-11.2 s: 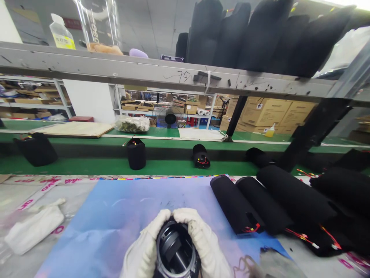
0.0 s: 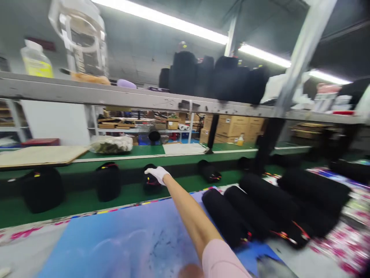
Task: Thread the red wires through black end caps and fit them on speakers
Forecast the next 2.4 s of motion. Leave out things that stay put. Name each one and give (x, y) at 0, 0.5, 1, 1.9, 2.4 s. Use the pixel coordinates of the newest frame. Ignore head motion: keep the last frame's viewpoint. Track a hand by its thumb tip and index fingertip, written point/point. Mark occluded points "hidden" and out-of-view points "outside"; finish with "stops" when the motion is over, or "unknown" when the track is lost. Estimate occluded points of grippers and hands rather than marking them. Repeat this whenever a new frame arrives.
black cylindrical speaker with red wires: (151, 178) (276, 163) (270, 174) (259, 196) (261, 203)
black cylindrical speaker with red wires: (225, 217) (225, 217) (209, 223) (212, 220) (190, 216)
black cylindrical speaker with red wires: (249, 212) (249, 212) (223, 218) (243, 238) (219, 238)
right hand: (149, 172)/(152, 171) (279, 162)/(282, 152) unknown

